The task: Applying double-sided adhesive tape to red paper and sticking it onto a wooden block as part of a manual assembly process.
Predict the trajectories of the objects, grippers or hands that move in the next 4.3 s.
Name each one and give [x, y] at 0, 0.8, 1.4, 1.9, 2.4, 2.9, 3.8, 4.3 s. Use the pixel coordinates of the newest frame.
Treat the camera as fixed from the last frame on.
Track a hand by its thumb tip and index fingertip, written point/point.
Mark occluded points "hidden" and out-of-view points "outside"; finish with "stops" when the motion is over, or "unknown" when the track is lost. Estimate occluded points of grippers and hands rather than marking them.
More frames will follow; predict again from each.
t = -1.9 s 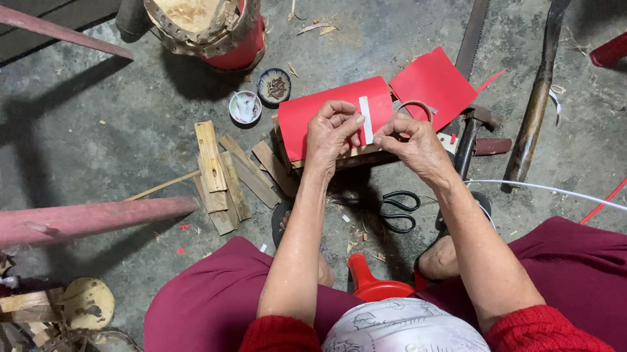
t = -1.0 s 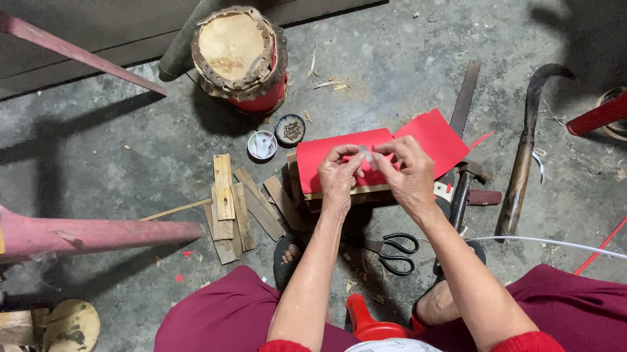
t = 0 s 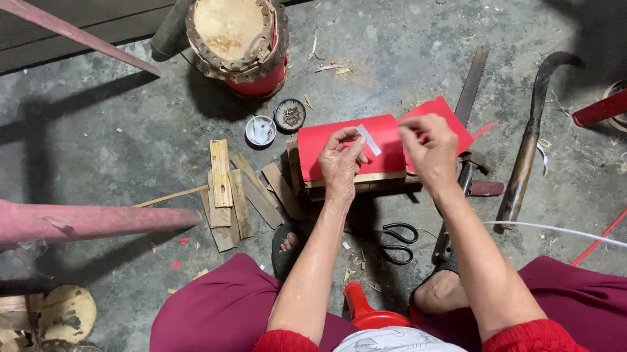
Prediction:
white double-sided tape strip: [368, 140] [362, 135] [360, 132] [360, 134] [397, 113] [378, 114] [373, 119] [374, 119]
left hand: [364, 139]/[355, 130] [363, 138]/[357, 129] [353, 134]/[340, 125] [353, 134]/[339, 124] [352, 134]/[347, 132] [377, 141]/[373, 138] stops
right hand: [401, 131]/[399, 126] [360, 133]/[360, 130] [395, 129]/[399, 127] [378, 148]/[380, 147] [408, 131]/[408, 130] [385, 137]/[388, 137] [380, 142]/[386, 143] [381, 142]/[388, 144]

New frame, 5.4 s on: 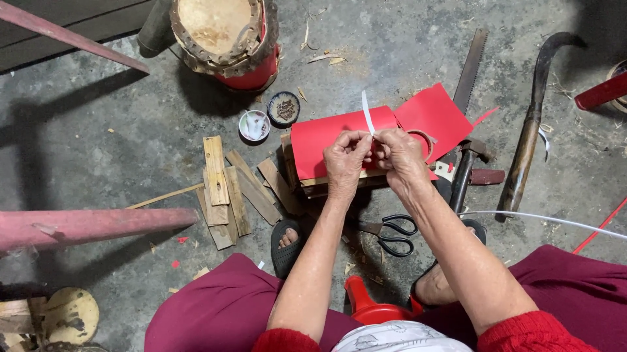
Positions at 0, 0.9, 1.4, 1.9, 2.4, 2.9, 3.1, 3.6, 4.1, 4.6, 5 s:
white double-sided tape strip: [366, 112] [367, 113] [369, 115] [367, 119] [361, 125] [363, 125] [366, 116] [367, 114] [376, 119] stops

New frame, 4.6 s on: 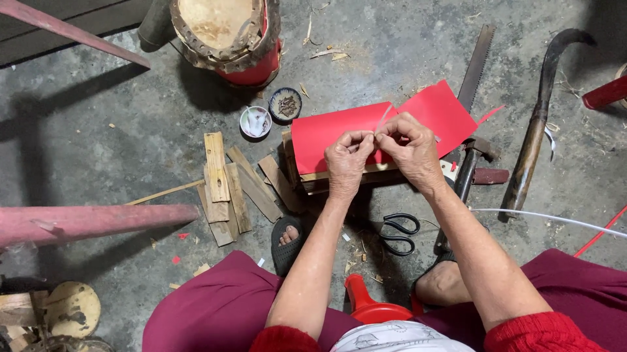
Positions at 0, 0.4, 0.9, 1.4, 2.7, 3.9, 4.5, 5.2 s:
right hand: [379, 137]/[380, 138] [379, 137]/[381, 138] [379, 137]/[381, 138] [377, 140]/[379, 140] [376, 141]/[379, 141] [380, 140]/[381, 141] [389, 134]/[387, 136] [394, 129]/[397, 130]

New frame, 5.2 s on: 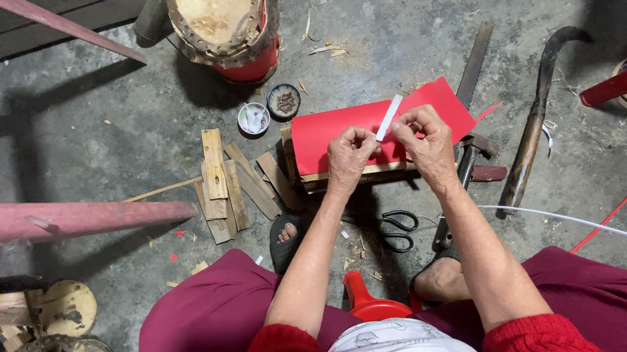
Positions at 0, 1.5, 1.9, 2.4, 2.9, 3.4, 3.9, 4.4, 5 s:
white double-sided tape strip: [389, 117] [412, 107] [417, 112] [415, 119] [415, 121] [404, 130] [404, 134] [400, 136] [393, 148]
large red paper sheet: [335, 134] [341, 128] [345, 155] [339, 145] [337, 142] [338, 138] [321, 117] [339, 91] [337, 74]
left hand: [375, 142]/[374, 139] [376, 146]/[371, 134] [381, 185]/[386, 139] [387, 173]/[379, 140] [373, 170]/[379, 142] [372, 156]/[372, 144] [346, 113]/[350, 100] [360, 120]/[362, 118] [383, 142]/[402, 127]
right hand: [395, 125]/[398, 127] [408, 126]/[411, 125] [412, 130]/[415, 129] [408, 132]/[409, 133] [408, 132]/[407, 133] [398, 143]/[400, 142] [402, 147]/[403, 145] [398, 149]/[399, 147] [395, 165]/[394, 164]

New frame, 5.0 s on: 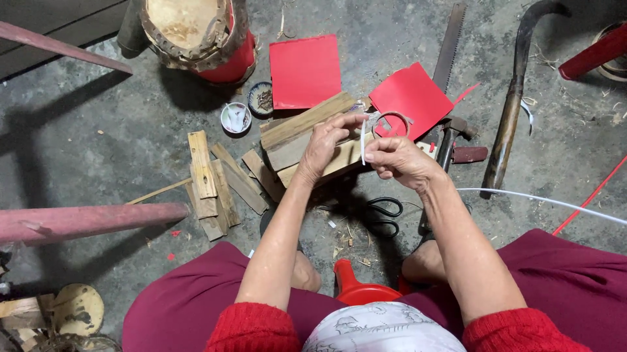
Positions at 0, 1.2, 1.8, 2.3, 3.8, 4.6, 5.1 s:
white double-sided tape strip: [362, 141] [366, 125] [365, 135] stops
left hand: [349, 135]/[368, 119] [350, 118]/[349, 116] [357, 124]/[354, 123] [357, 125]/[354, 123] [356, 121]/[352, 121] [361, 121]/[354, 122] [368, 129]/[357, 127]
right hand: [367, 158]/[367, 156] [380, 139]/[383, 136] [372, 152]/[376, 157] [371, 149]/[377, 153] [368, 149]/[374, 151] stops

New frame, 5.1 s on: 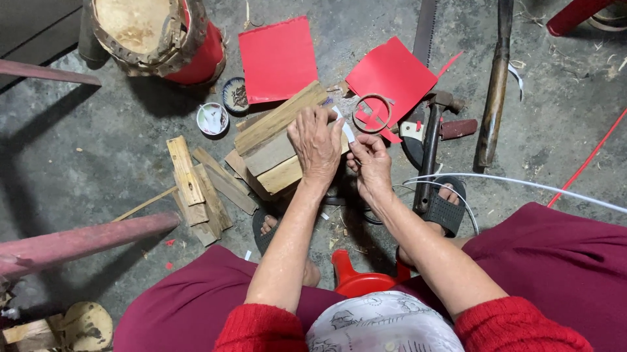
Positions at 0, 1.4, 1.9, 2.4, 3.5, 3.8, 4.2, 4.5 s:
white double-sided tape strip: [345, 125] [341, 117] [340, 114] [341, 119] [333, 97] [329, 85] [325, 75] hidden
left hand: [347, 119]/[335, 118] [345, 143]/[326, 105] [345, 142]/[319, 99] [348, 137]/[318, 100] [348, 139]/[316, 101] [348, 139]/[319, 102] [349, 137]/[321, 107] [352, 141]/[321, 104]
right hand: [352, 139]/[359, 138] [354, 133]/[356, 133] [354, 124]/[354, 122] [354, 124]/[359, 119] [331, 81]/[333, 78] [329, 67]/[330, 64] [330, 52]/[330, 49] [367, 34]/[370, 32]

